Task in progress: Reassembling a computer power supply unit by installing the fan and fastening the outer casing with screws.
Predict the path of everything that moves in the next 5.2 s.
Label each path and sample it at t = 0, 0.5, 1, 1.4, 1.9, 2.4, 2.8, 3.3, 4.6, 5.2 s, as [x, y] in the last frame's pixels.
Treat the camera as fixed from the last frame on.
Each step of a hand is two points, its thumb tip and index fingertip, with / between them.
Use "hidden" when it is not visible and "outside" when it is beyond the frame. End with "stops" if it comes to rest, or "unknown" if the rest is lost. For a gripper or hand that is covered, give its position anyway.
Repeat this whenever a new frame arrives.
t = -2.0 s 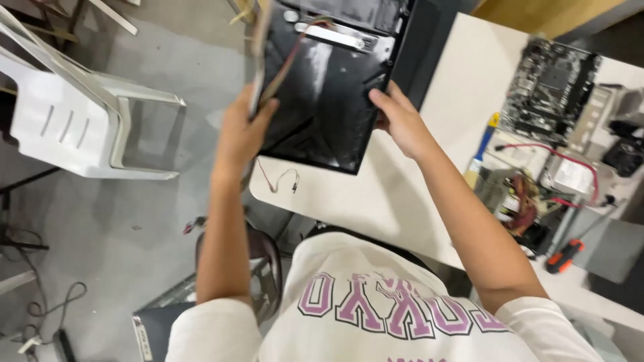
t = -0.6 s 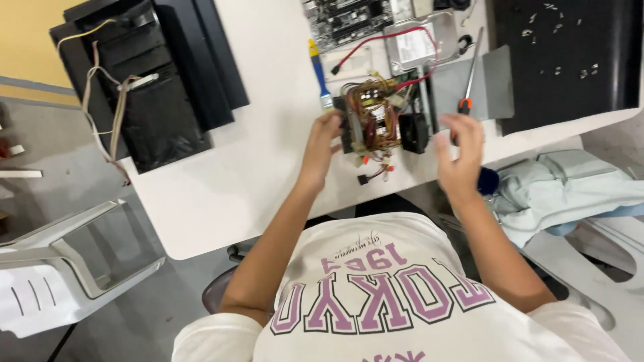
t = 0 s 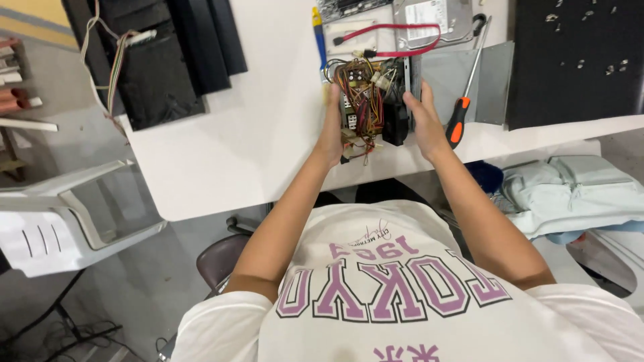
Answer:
open power supply unit with wires: [366, 101] [354, 99] [355, 101] [351, 101] [350, 101] [344, 113] [287, 137] [250, 149] [278, 124] [281, 121]
black power supply fan: [395, 121] [381, 121] [388, 119] [388, 120] [387, 119] [374, 142] [325, 147] [268, 168] [305, 143] [305, 107]
orange and black screwdriver: [460, 113] [460, 113] [445, 98] [503, 106] [491, 75] [491, 82] stops
grey metal power supply cover: [465, 85] [465, 85] [465, 85] [465, 85] [465, 85] [465, 85] [376, 99] [345, 35] [272, 21] [272, 21]
left hand: [336, 76]/[333, 81] [318, 82]/[314, 79] [325, 87]/[319, 84] [324, 105]/[328, 104] [345, 115]/[326, 97] [317, 134]/[303, 109] [247, 164]/[248, 149] [203, 176]/[207, 156] [214, 135]/[228, 133] [246, 160]/[211, 143]
right hand: [405, 90]/[415, 74] [399, 86]/[412, 74] [436, 104]/[457, 90] [501, 111]/[520, 96] [492, 77]/[491, 72] [365, 124]/[393, 102] [367, 114]/[367, 105] [316, 91]/[320, 86] [290, 160]/[292, 127] [291, 115]/[306, 94]

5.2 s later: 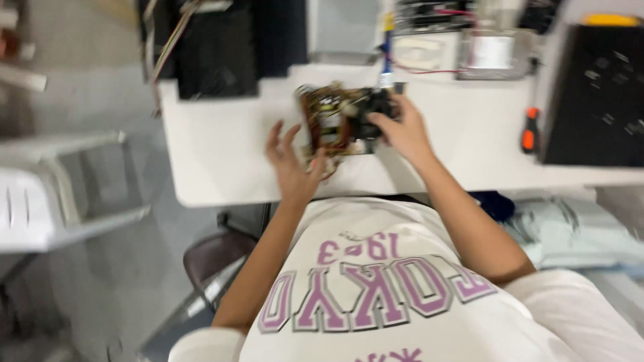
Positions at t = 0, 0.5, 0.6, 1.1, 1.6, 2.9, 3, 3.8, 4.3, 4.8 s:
black power supply fan: [372, 111] [376, 136] [379, 131] [370, 144] stops
left hand: [323, 151]/[297, 127] [411, 148]/[421, 146] [435, 151]/[446, 148] [463, 153]/[464, 120] [455, 150]/[459, 118] [455, 149]/[459, 117] [457, 149]/[462, 117] [457, 142]/[462, 117] [464, 146]/[468, 119] [459, 153]/[466, 125]
right hand: [372, 115]/[385, 98] [459, 138]/[458, 131] [503, 143]/[501, 137] outside outside outside outside outside outside outside

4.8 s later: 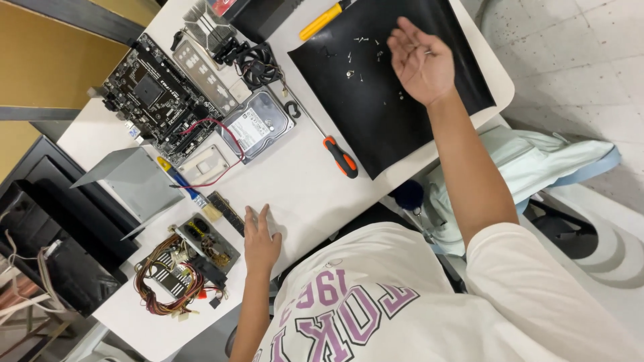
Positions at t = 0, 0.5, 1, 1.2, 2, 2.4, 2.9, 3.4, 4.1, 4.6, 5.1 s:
open power supply unit with wires: [184, 267] [184, 267] [184, 267] [184, 267] [173, 278] [156, 303] [160, 310] [157, 322] [165, 312] [178, 337] [181, 332]
black power supply fan: [209, 270] [209, 270] [209, 270] [209, 270] [195, 292] [172, 343] [169, 340] [155, 326] [177, 342] [145, 361] [151, 343]
small silver screw: [428, 53] [426, 167] hidden hidden hidden hidden hidden hidden hidden hidden hidden
left hand: [274, 235]/[265, 206] [278, 242]/[270, 214] [267, 251]/[264, 236] [239, 285]/[241, 269] [177, 338]/[143, 315] [142, 346]/[114, 349] [173, 346]/[158, 348] [143, 328]/[155, 322] [174, 350]/[177, 336] outside/[153, 351] [144, 353]/[157, 338]
right hand: [416, 36]/[400, 22] [405, 136]/[332, 149] [310, 206]/[327, 207] [253, 226]/[271, 226] [171, 288]/[194, 275] [180, 315]/[161, 304] [194, 328]/[192, 313] [161, 324]/[165, 306] [204, 317]/[203, 313] [171, 330]/[174, 324] [159, 350]/[159, 331]

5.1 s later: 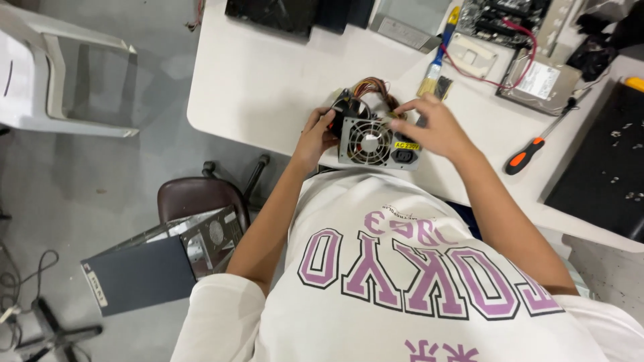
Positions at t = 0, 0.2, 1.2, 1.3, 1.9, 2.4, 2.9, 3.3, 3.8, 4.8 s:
open power supply unit with wires: [378, 136] [376, 136] [390, 92] [391, 94] [398, 92] stops
black power supply fan: [345, 113] [345, 114] [364, 52] [367, 50] [384, 44] [380, 42] [365, 60] [357, 61] [365, 56] [361, 60]
orange and black screwdriver: [528, 152] [528, 152] [528, 152] [528, 152] [528, 152] [528, 152] [528, 152] [528, 152] [528, 152] [448, 117]
left hand: [333, 111]/[337, 113] [334, 109]/[336, 111] [346, 43]/[353, 42] [351, 46]/[355, 40] [382, 17]/[371, 44] [367, 39]/[373, 29] [355, 54]/[358, 51] [342, 58]/[347, 53] [352, 56]/[355, 60] [353, 68]/[338, 57]
right hand: [392, 126]/[397, 114] [374, 147]/[397, 123] [417, 48]/[411, 52] [424, 45]/[414, 46] [385, 61]/[385, 55] [439, 34]/[425, 22] [381, 54]/[398, 73] [492, 102]/[494, 101] [518, 129]/[530, 122] [443, 123]/[450, 119]

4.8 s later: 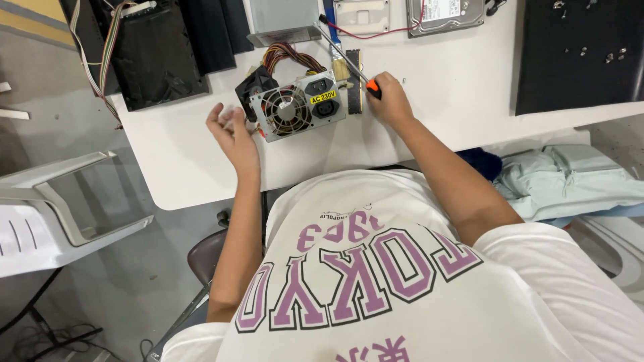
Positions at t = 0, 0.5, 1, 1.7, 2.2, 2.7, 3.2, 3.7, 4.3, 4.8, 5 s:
orange and black screwdriver: [370, 86] [380, 87] [363, 119] [380, 159] [384, 157] [395, 152] [390, 162] [394, 158] [387, 148] [384, 143] [377, 135]
small silver screw: [359, 88] [346, 92] [313, 98] [261, 108] [266, 110] [282, 105] [287, 107] [296, 112] [294, 92] [294, 95] [287, 94]
left hand: [238, 109]/[222, 106] [336, 100]/[345, 95] [281, 95]/[290, 82] [241, 115]/[249, 110] [250, 113]/[257, 109] [270, 107]/[277, 104] [275, 111]/[282, 109] [280, 118]/[288, 113] [265, 109]/[264, 96] [227, 92]/[226, 90] [238, 98]/[225, 92]
right hand: [370, 94]/[374, 88] [347, 90]/[373, 87] [342, 129]/[357, 133] [374, 158]/[375, 176] [370, 161]/[380, 163] [381, 160]/[391, 141] [378, 165]/[377, 166] [383, 161]/[383, 165] [376, 149]/[379, 155] [371, 147]/[374, 148] [366, 140]/[371, 142]

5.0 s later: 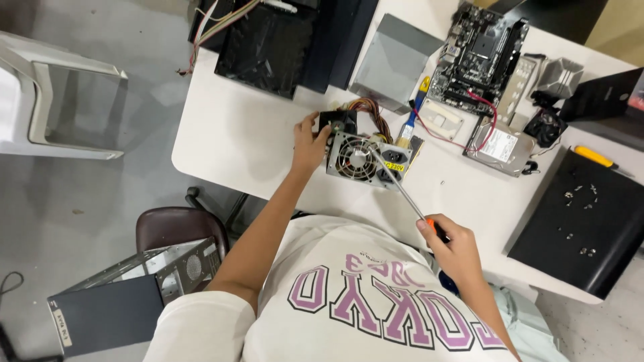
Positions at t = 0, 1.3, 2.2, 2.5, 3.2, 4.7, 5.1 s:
black power supply fan: [338, 125] [348, 146] [350, 155] [353, 160] stops
orange and black screwdriver: [432, 225] [429, 222] [430, 220] [430, 220] [431, 219] [427, 185] [421, 184]
small silver screw: [372, 150] [374, 146] [391, 135] [390, 133] [393, 133] [331, 147] [329, 146]
left hand: [329, 127]/[317, 114] [330, 128]/[341, 123] [336, 134]/[342, 125] [338, 134]/[355, 131] [362, 170]/[361, 138] [354, 169]/[359, 142] [352, 167]/[358, 142]
right hand: [422, 224]/[422, 226] [421, 219]/[419, 225] [431, 218]/[420, 221] [431, 216]/[420, 221] [431, 214]/[420, 219] [434, 187]/[454, 182] [425, 188]/[446, 181]

